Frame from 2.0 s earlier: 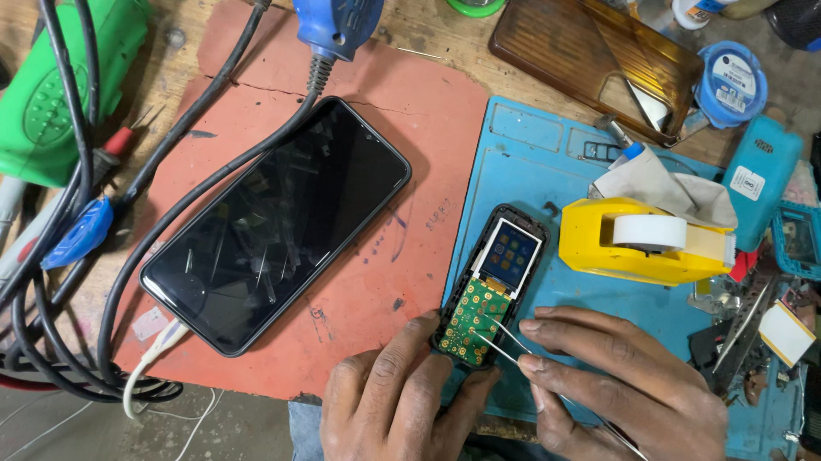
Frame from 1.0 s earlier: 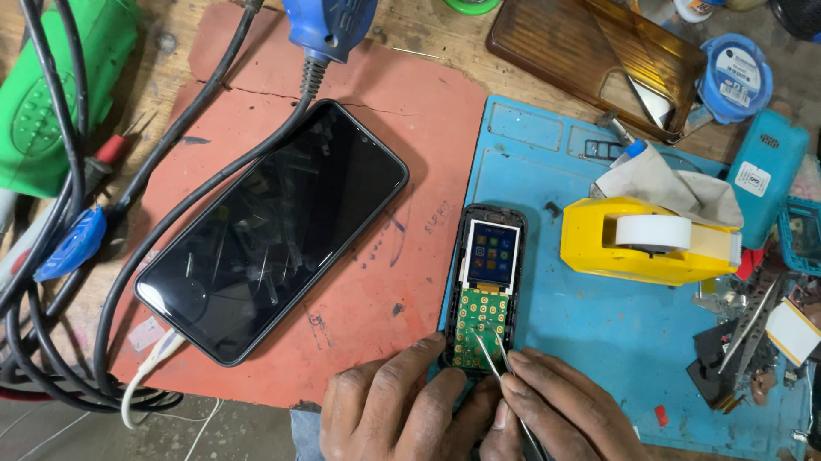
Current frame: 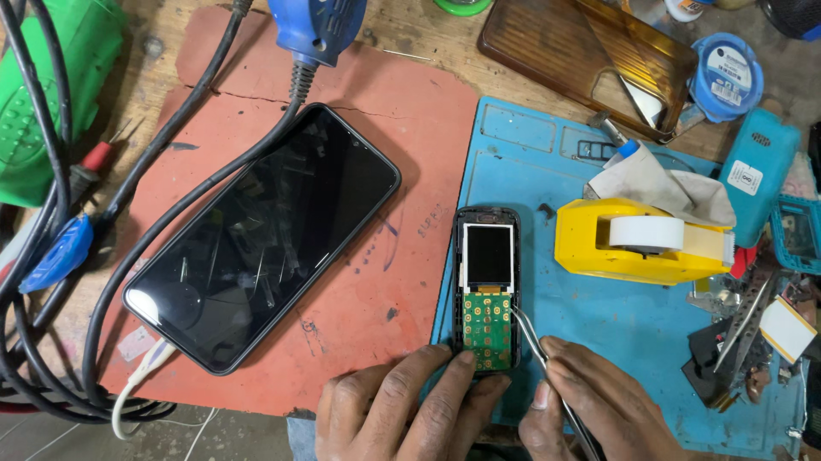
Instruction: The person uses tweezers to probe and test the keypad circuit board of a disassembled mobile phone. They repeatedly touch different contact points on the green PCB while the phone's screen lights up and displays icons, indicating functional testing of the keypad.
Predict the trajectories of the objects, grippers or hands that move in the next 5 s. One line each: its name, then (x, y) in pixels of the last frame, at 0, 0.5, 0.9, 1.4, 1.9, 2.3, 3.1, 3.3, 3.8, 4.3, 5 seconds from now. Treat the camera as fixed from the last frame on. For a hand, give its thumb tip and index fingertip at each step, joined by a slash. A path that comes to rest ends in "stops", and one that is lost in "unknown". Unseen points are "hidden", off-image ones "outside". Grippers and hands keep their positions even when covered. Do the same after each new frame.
metal tweezers: (557, 387) (534, 385) (534, 384) (538, 384) (555, 383) (556, 392) (550, 386) (549, 384) (532, 389) (534, 389) (546, 387)
left hand: (490, 384)/(463, 362) (490, 378)/(462, 359) (491, 379)/(461, 359) (491, 376)/(457, 359) (491, 379)/(462, 359) (491, 378)/(460, 357) (483, 372)/(454, 353) stops
right hand: (531, 397)/(544, 362) (519, 395)/(534, 366) (523, 399)/(536, 369) (524, 401)/(532, 367) (531, 391)/(539, 359) (550, 421)/(559, 377) (548, 419)/(539, 375) (554, 419)/(547, 376) (518, 397)/(521, 374) (516, 397)/(528, 374) (532, 412)/(537, 377)

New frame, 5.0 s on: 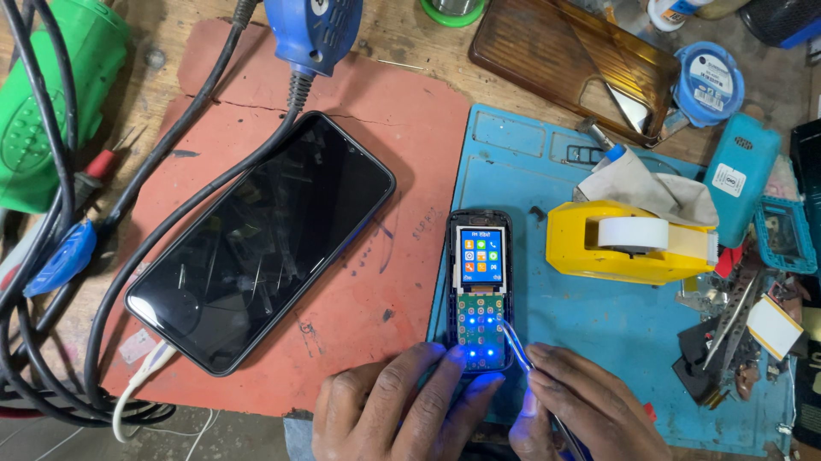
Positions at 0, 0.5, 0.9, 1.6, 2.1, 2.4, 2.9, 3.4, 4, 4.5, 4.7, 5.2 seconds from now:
metal tweezers: (543, 389) (533, 390) (529, 388) (526, 393) (526, 391) (541, 389) (537, 383) (536, 391) (529, 392) stops
right hand: (529, 414)/(534, 379) (516, 406)/(523, 374) (512, 402)/(524, 372) (511, 403)/(517, 379) (512, 394)/(519, 372) (527, 397)/(533, 365) (509, 395)/(525, 369) (531, 423)/(525, 378) (517, 415)/(523, 382) (509, 392)/(515, 373) (504, 402)/(512, 375) (505, 402)/(515, 380)

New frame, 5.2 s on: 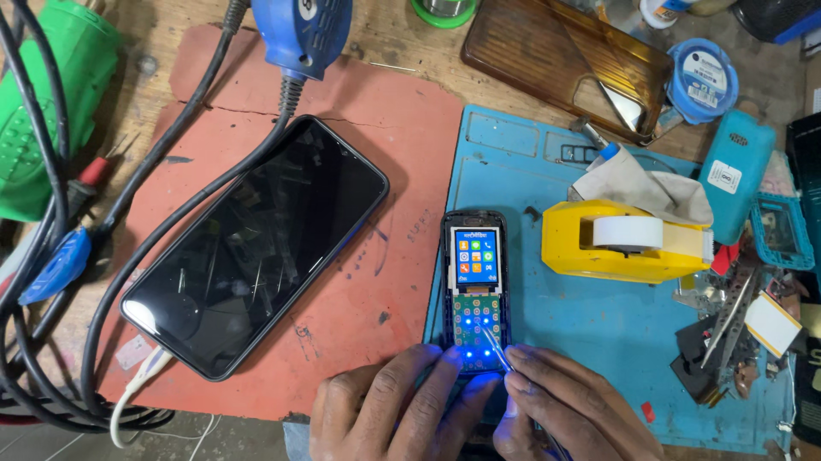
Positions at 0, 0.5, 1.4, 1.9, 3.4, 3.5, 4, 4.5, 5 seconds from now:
disassembled keypad phone: (476, 292) (475, 292) (472, 283) (360, 274) (473, 282) stops
metal tweezers: (523, 391) (521, 389) (609, 378) (572, 379) (603, 373) (605, 374) (611, 374) stops
left hand: (473, 374)/(447, 354) (472, 377)/(446, 358) (513, 362)/(424, 239) (403, 331)/(337, 246) (450, 338)/(448, 248) (448, 341)/(448, 252) (448, 348)/(450, 255) stops
right hand: (505, 403)/(514, 380) (500, 409)/(512, 382) (646, 404)/(617, 356) (594, 402)/(570, 355) (591, 388)/(599, 355) (598, 389)/(605, 358) (595, 390)/(599, 366) (607, 383)/(617, 356) (601, 395)/(607, 360)

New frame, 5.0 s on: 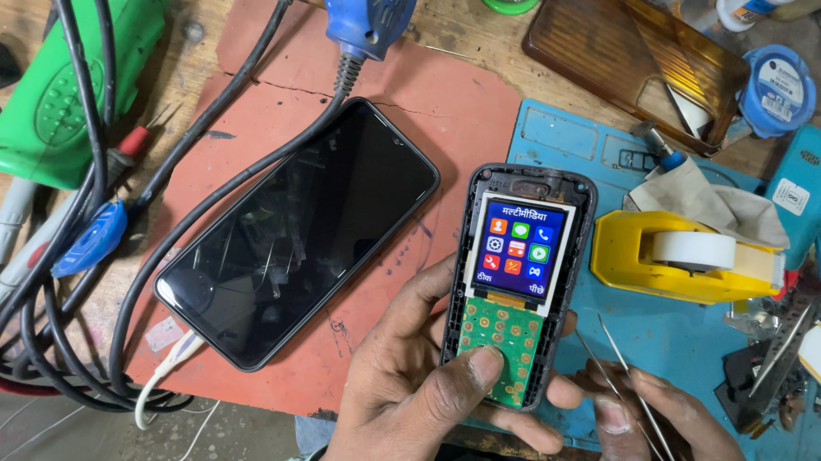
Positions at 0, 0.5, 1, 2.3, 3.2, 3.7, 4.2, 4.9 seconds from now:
disassembled keypad phone: (512, 288) (513, 289) (515, 288) (515, 289) (514, 291) (522, 285) (443, 288) (459, 299)
metal tweezers: (630, 391) (632, 391) (636, 392) (636, 393) (635, 395) (630, 398) (628, 394) (532, 404)
left hand: (484, 346)/(490, 253) (483, 351)/(492, 254) (487, 349)/(499, 255) (485, 352)/(493, 254) (485, 352)/(494, 259) (521, 359)/(490, 261) (462, 365)/(395, 270) (470, 407)/(409, 350)
right hand: (616, 408)/(626, 373) (621, 411)/(632, 386) (657, 387)/(606, 363) (623, 409)/(635, 378) (623, 412)/(635, 384) (616, 414)/(626, 384) (629, 370)/(595, 351) (537, 420)/(555, 410)

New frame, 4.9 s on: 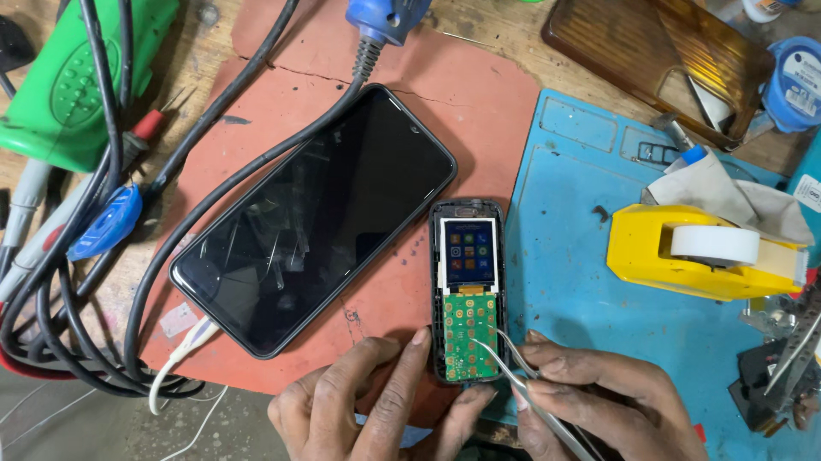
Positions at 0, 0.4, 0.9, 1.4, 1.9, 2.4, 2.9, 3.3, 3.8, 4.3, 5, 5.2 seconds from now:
metal tweezers: (539, 397) (523, 394) (501, 397) (510, 389) (506, 388) (506, 386) (504, 387) (494, 391) (495, 383) (494, 384) (518, 391) (529, 386)
left hand: (477, 399)/(417, 342) (477, 398)/(421, 338) (482, 399)/(427, 336) (483, 395)/(425, 333) (478, 394)/(425, 332) (481, 388)/(427, 329) (472, 385)/(424, 328) (473, 390)/(417, 332) (475, 382)/(423, 328) (475, 388)/(423, 331) (470, 382)/(415, 328) (465, 385)/(414, 328)
right hand: (543, 413)/(562, 403) (524, 390)/(541, 372) (512, 425)/(519, 394) (521, 429)/(516, 392) (509, 424)/(504, 383) (506, 422)/(501, 382) (504, 427)/(497, 380) (499, 429)/(485, 391) (486, 403)/(487, 374) (490, 402)/(493, 376) (509, 410)/(513, 383) (523, 404)/(525, 374)

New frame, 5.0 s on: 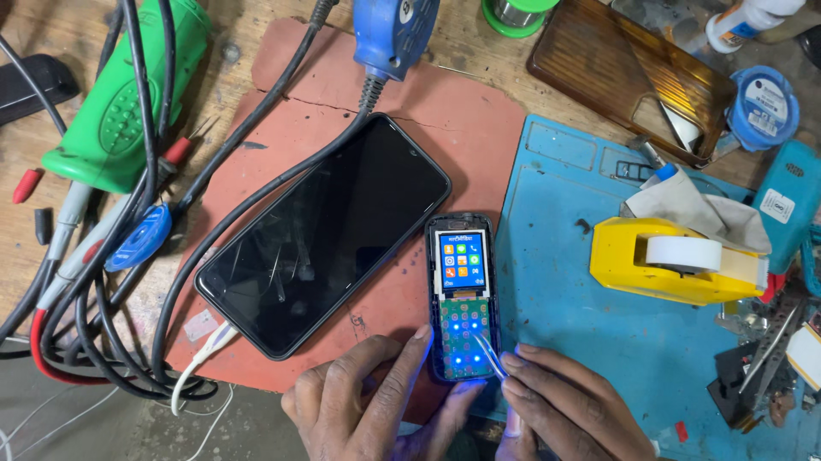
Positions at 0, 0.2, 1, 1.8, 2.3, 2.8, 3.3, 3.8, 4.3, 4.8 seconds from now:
metal tweezers: (514, 396) (525, 391) (508, 396) (507, 392) (525, 395) (531, 396) (520, 399) (525, 401) (551, 400) (548, 405)
left hand: (468, 388)/(415, 336) (463, 391)/(414, 336) (468, 389)/(416, 337) (468, 392)/(415, 337) (466, 381)/(421, 330) (490, 391)/(467, 376) (490, 421)/(487, 374) (487, 415)/(488, 382) (506, 407)/(514, 402) (495, 414)/(503, 394)
right hand: (506, 415)/(509, 388) (519, 410)/(520, 380) (504, 423)/(504, 390) (502, 420)/(499, 386) (510, 399)/(508, 366) (512, 399)/(512, 364) (510, 411)/(516, 391) (527, 422)/(526, 395) (582, 437)/(555, 391) (568, 424)/(545, 383)

